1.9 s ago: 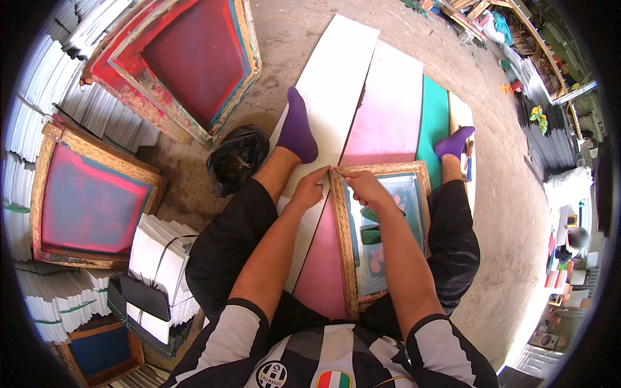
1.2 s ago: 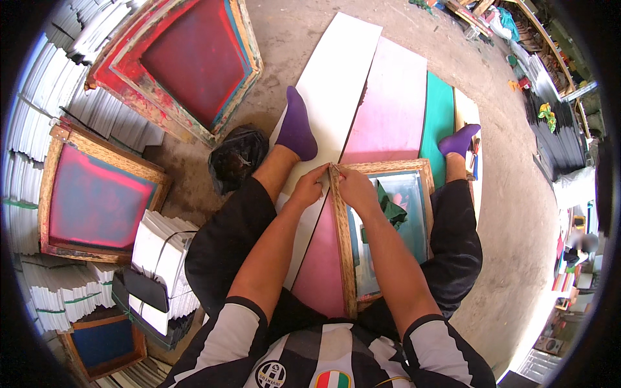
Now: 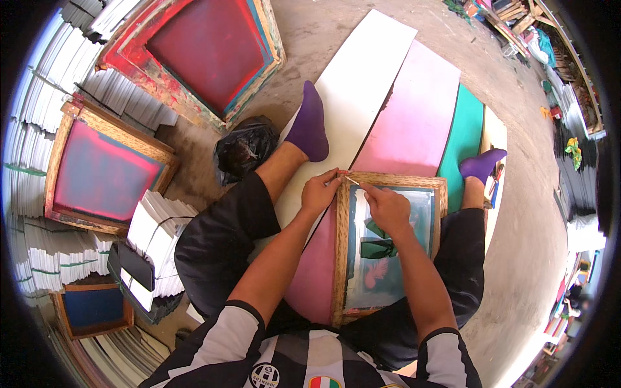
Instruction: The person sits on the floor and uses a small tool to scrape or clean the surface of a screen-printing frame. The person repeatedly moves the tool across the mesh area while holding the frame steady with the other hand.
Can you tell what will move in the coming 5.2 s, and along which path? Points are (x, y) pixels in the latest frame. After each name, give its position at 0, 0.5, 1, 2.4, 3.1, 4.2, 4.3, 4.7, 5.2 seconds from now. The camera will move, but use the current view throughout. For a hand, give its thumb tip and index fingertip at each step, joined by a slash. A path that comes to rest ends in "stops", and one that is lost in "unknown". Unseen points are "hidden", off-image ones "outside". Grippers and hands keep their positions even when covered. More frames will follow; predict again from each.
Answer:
left hand: (339, 179)/(335, 168) (335, 183)/(332, 174) (339, 198)/(336, 182) (341, 198)/(335, 182) (336, 179)/(332, 177) stops

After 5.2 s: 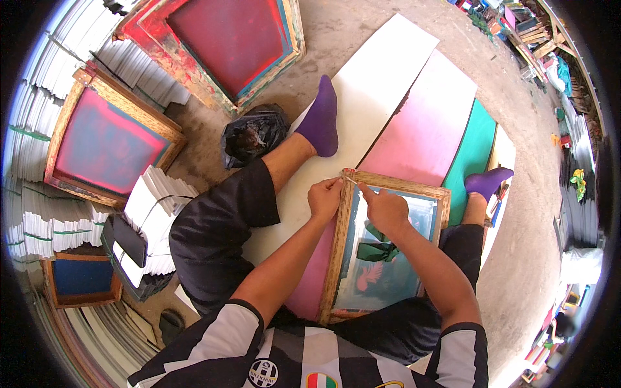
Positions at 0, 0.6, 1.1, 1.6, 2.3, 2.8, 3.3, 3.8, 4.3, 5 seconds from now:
left hand: (341, 180)/(338, 179) (338, 180)/(337, 179) (341, 169)/(343, 167) stops
right hand: (367, 200)/(363, 186) (360, 189)/(358, 187) (364, 206)/(363, 194) (372, 199)/(370, 188) stops

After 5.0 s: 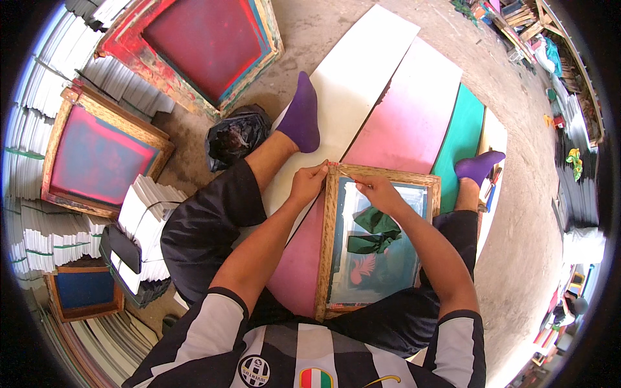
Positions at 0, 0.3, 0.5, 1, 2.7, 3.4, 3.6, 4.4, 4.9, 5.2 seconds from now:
small metal scraping tool: (349, 177) (349, 176) (346, 174) (350, 174) (341, 180) (343, 187) (339, 183) (340, 181) (339, 182) (333, 181)
right hand: (357, 187)/(353, 174) (356, 189)/(351, 180) (355, 184)/(354, 175) (358, 179)/(356, 167) (333, 190)/(341, 180) (337, 195)/(346, 181) (334, 197)/(340, 184) (339, 197)/(343, 182) (332, 193)/(337, 183) (329, 194)/(335, 183)

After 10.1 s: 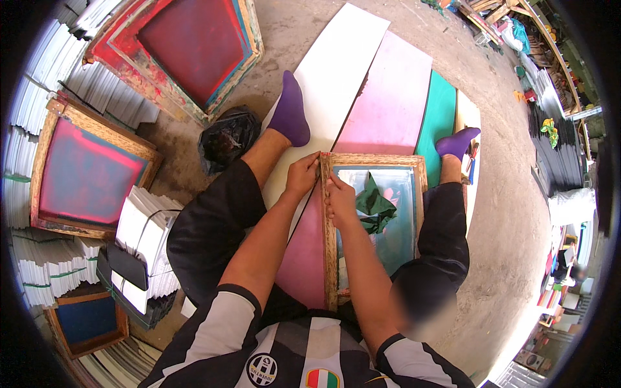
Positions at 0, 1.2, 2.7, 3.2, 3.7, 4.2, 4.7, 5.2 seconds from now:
wooden screen-printing frame with light blue mesh: (375, 224) (376, 225) (374, 226) (375, 225) (373, 226) (362, 223) stops
small metal scraping tool: (330, 172) (333, 174) (330, 173) (343, 166) (353, 167) (374, 165) (354, 154) (353, 151)
left hand: (319, 161)/(320, 152) (319, 161)/(320, 152) (318, 161)/(320, 152) (325, 183)/(318, 169) (333, 217)/(318, 192) (326, 194)/(322, 169) (337, 187)/(322, 165) (338, 180)/(325, 159)
right hand: (332, 180)/(333, 170) (331, 191)/(334, 180) (333, 184)/(335, 173) (350, 183)/(349, 168) (361, 182)/(360, 170) (379, 181)/(378, 167) (363, 166)/(360, 155) (362, 165)/(359, 154)

